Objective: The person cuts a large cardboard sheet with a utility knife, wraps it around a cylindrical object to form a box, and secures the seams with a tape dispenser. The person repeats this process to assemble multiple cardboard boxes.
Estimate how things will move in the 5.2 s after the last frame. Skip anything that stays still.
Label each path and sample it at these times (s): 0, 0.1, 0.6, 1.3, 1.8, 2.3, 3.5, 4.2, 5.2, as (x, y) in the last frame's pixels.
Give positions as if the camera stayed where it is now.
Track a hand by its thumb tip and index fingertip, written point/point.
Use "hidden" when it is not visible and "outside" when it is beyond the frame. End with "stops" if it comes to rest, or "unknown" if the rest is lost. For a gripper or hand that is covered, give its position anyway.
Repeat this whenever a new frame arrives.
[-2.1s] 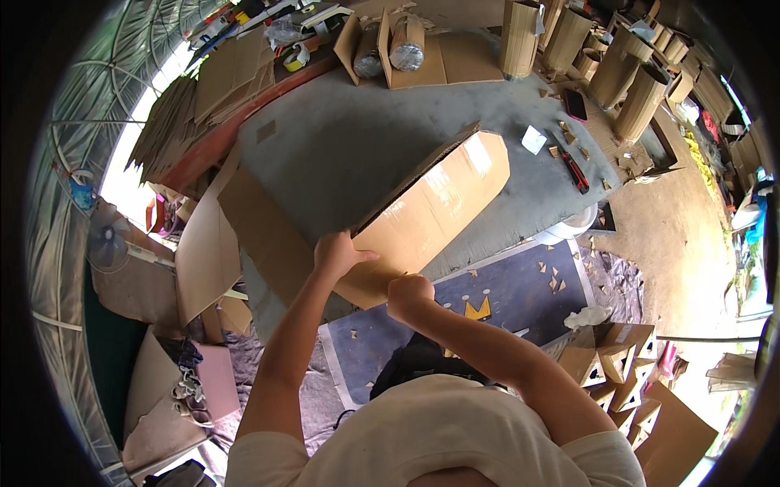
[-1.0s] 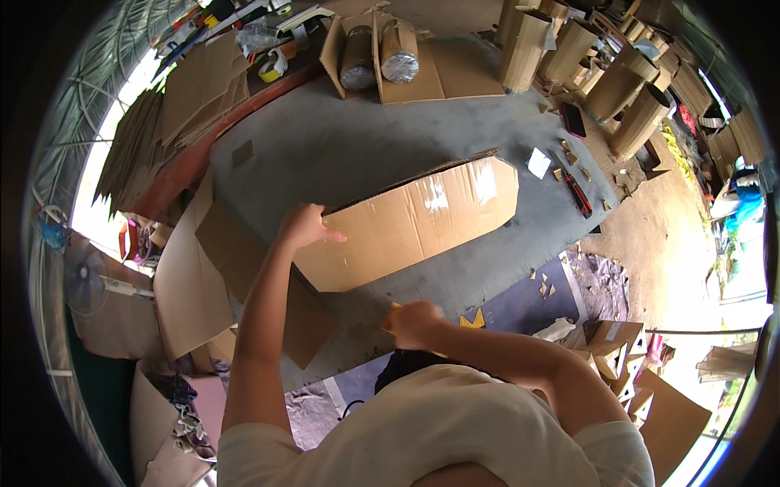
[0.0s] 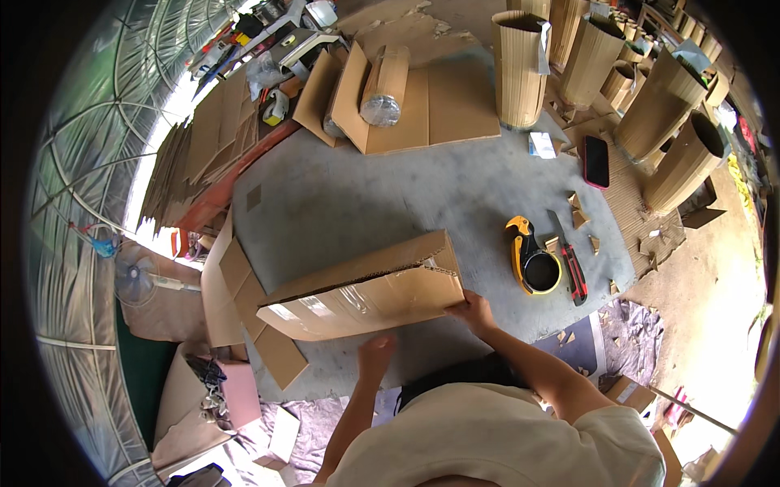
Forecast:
triangular cardboard box: (366, 290) (366, 286) (357, 253) (227, 326) (246, 302) (241, 304) (259, 303) (266, 314) (258, 356)
left hand: (396, 340)/(370, 322) (391, 322)/(362, 294) (323, 313)/(267, 264) (234, 395)/(207, 337) (226, 362)/(211, 330) (170, 351)/(206, 305) (227, 301)/(241, 244) (204, 267)/(227, 235) (256, 239)/(250, 229)
right hand: (446, 312)/(450, 298) (446, 311)/(448, 298) (406, 327)/(405, 319) (231, 392)/(168, 315) (244, 336)/(257, 255) (249, 317)/(242, 256) (269, 295)/(240, 264) (274, 297)/(253, 280) (262, 319)/(239, 321)

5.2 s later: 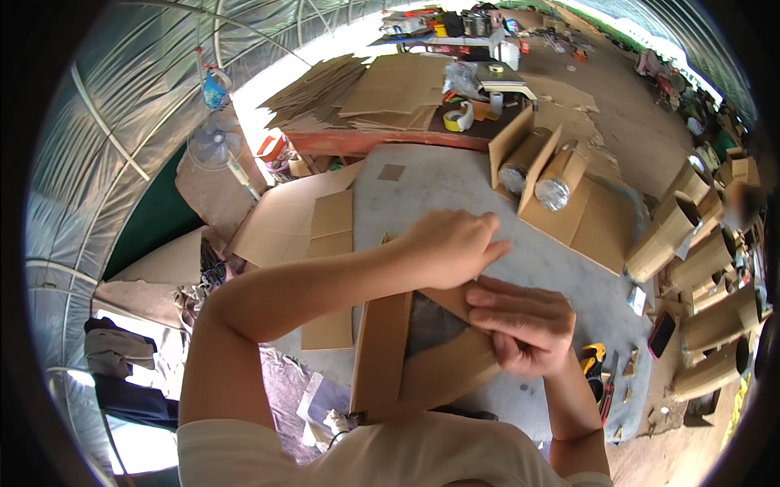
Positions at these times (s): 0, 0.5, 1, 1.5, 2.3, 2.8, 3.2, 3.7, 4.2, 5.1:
triangular cardboard box: (427, 338) (432, 348) (439, 335) (439, 335) (439, 335) (446, 312) (433, 313) (433, 329) (437, 338) (385, 370)
yellow tape dispenser: (592, 371) (592, 371) (586, 379) (646, 362) (546, 320) (485, 377) (483, 402) (486, 428) (470, 413) (515, 454)
left hand: (500, 244)/(490, 229) (515, 209)/(509, 198) (518, 227)/(532, 221) (543, 174)/(553, 243) (544, 192)/(546, 207) (489, 220)/(483, 222) (491, 235)/(477, 225) (512, 269)/(464, 251) (492, 278)/(457, 253) (362, 328)/(406, 266)
right hand: (497, 318)/(483, 308) (478, 330)/(479, 309) (561, 385)/(580, 387) (642, 457)/(663, 372) (533, 383)/(590, 319) (512, 424)/(540, 349) (492, 427)/(527, 362) (468, 452)/(495, 415) (460, 429)/(456, 393) (493, 478)/(552, 452)

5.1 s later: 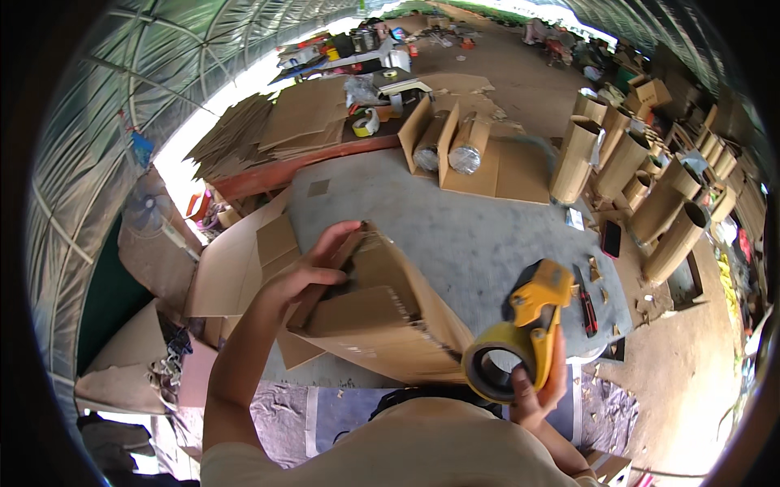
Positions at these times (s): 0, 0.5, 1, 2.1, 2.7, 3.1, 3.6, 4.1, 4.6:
triangular cardboard box: (372, 310) (360, 317) (443, 309) (434, 275) (434, 275) (434, 275) (430, 283) (438, 295) (489, 277)
yellow tape dispenser: (522, 331) (532, 352) (546, 246) (508, 246) (529, 303) (509, 291) (511, 294) (499, 296) (526, 344)
left hand: (339, 277)/(359, 221) (323, 256)/(347, 225) (372, 268)/(354, 235) (430, 165)/(438, 179) (443, 170)/(433, 174) (433, 171)/(421, 173) (433, 220)/(418, 225) (515, 254)/(514, 252) (509, 247)/(506, 247)
right hand: (519, 373)/(555, 329) (516, 377)/(559, 352) (543, 287)/(569, 240) (546, 319)/(548, 225) (553, 374)/(566, 294) (534, 358)/(532, 277) (539, 375)/(539, 288) (532, 359)/(527, 288) (546, 393)/(547, 336)

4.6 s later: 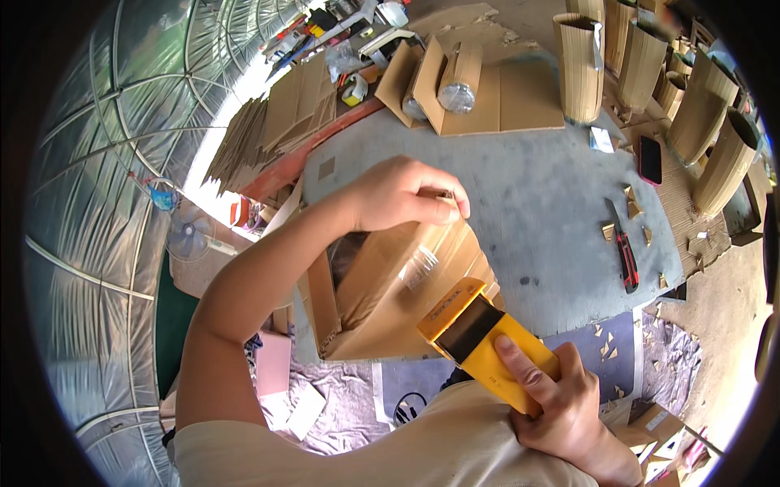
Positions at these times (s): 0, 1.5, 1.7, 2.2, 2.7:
triangular cardboard box: (392, 280) (317, 276) (334, 302) (373, 248) (345, 251)
yellow tape dispenser: (485, 345) (551, 235) stops
left hand: (451, 220)/(457, 217) (265, 217)/(286, 215) (249, 277)/(266, 275) (359, 291)/(382, 280) (301, 243)/(334, 251)
right hand: (516, 404)/(497, 345) (470, 265)/(500, 247) (446, 271)/(454, 269) (355, 307)/(342, 293) (375, 311)/(377, 286)

